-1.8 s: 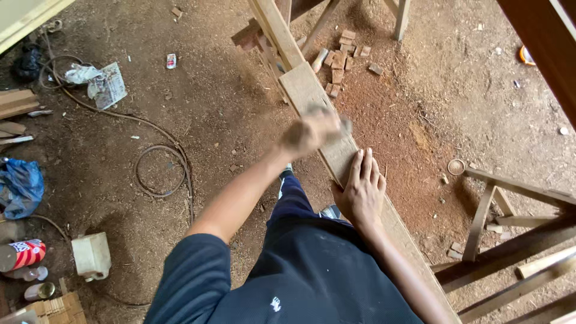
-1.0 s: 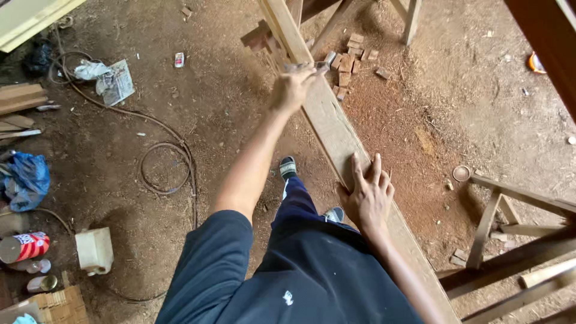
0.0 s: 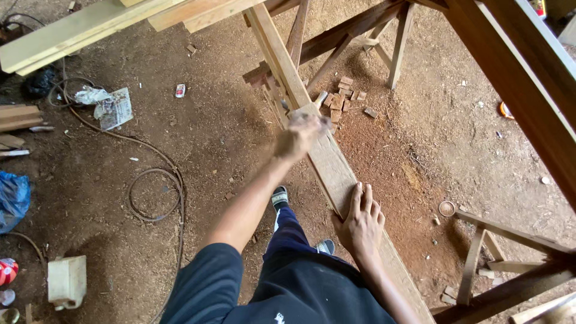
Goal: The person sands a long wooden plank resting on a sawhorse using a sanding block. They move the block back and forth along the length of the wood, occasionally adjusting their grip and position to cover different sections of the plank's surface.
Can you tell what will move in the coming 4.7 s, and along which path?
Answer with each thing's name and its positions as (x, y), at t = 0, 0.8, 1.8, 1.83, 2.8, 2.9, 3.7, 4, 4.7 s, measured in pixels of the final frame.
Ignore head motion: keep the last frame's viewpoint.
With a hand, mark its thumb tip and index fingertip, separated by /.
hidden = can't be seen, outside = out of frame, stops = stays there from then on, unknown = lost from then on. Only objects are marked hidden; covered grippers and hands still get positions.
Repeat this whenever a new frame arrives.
dark sanding block: (312, 122) (338, 168) (309, 116) (312, 120) (318, 132) (316, 116) (314, 109) (322, 108) (342, 156)
left hand: (329, 144)/(332, 151) (330, 146)/(331, 150) (321, 127)/(325, 132) (325, 135)/(329, 138) (325, 145)/(335, 144) (321, 132)/(331, 130) (323, 114)/(327, 117) (332, 115)/(334, 115) (343, 153)/(346, 151)
right hand: (332, 217)/(364, 186) (333, 215)/(371, 187) (332, 214)/(369, 184) (332, 213)/(370, 184) (333, 217)/(370, 187) (333, 217)/(370, 187) (335, 211)/(373, 181) (336, 209)/(374, 180) (337, 205)/(376, 176)

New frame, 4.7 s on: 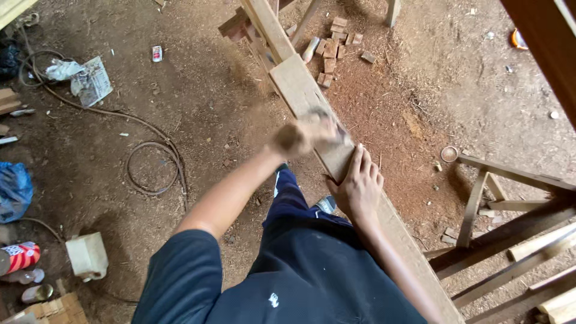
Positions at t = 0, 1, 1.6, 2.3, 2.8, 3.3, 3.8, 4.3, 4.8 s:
dark sanding block: (328, 127) (312, 83) (310, 89) (339, 148) (352, 148) (374, 195) (359, 176) (401, 237) (418, 271)
left hand: (328, 124)/(332, 121) (318, 82)/(321, 85) (312, 95)/(319, 93) (333, 124)/(348, 104) (360, 128)/(368, 117) (366, 139)/(370, 126) (362, 155)/(380, 140) (331, 170)/(385, 153) (329, 166)/(384, 154)
right hand: (328, 179)/(367, 145) (326, 176)/(366, 142) (327, 174)/(373, 138) (328, 168)/(347, 142) (320, 160)/(356, 151) (351, 207)/(378, 203) (345, 184)/(355, 176) (387, 233)/(391, 224) (400, 254)/(405, 243)

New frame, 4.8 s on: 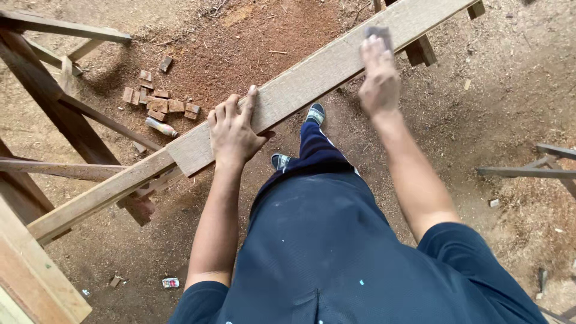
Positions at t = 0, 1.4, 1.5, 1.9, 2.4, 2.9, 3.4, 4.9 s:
dark sanding block: (378, 40) (330, 43) (276, 93) (269, 107) (313, 65) (340, 46) (382, 27) (314, 68)
left hand: (271, 142)/(251, 88) (279, 133)/(242, 85) (279, 132)/(242, 84) (277, 130)/(245, 83) (278, 133)/(249, 82) (280, 129)/(249, 79) (277, 130)/(250, 78) (283, 138)/(262, 107)
right hand: (359, 63)/(348, 55) (330, 61)/(317, 58) (291, 97)/(270, 94) (305, 101)/(284, 93) (325, 66)/(316, 74) (334, 66)/(316, 59) (359, 46)/(346, 35) (341, 66)/(328, 62)

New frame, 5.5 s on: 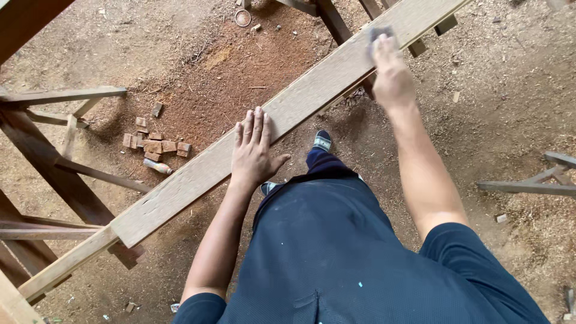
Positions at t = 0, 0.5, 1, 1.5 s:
dark sanding block: (381, 40) (357, 62) (308, 104) (334, 86)
long pale wooden plank: (297, 102) (272, 126) stops
right hand: (367, 60)/(352, 55) (351, 81)/(348, 72) (330, 107)/(321, 104) (350, 95)/(340, 85)

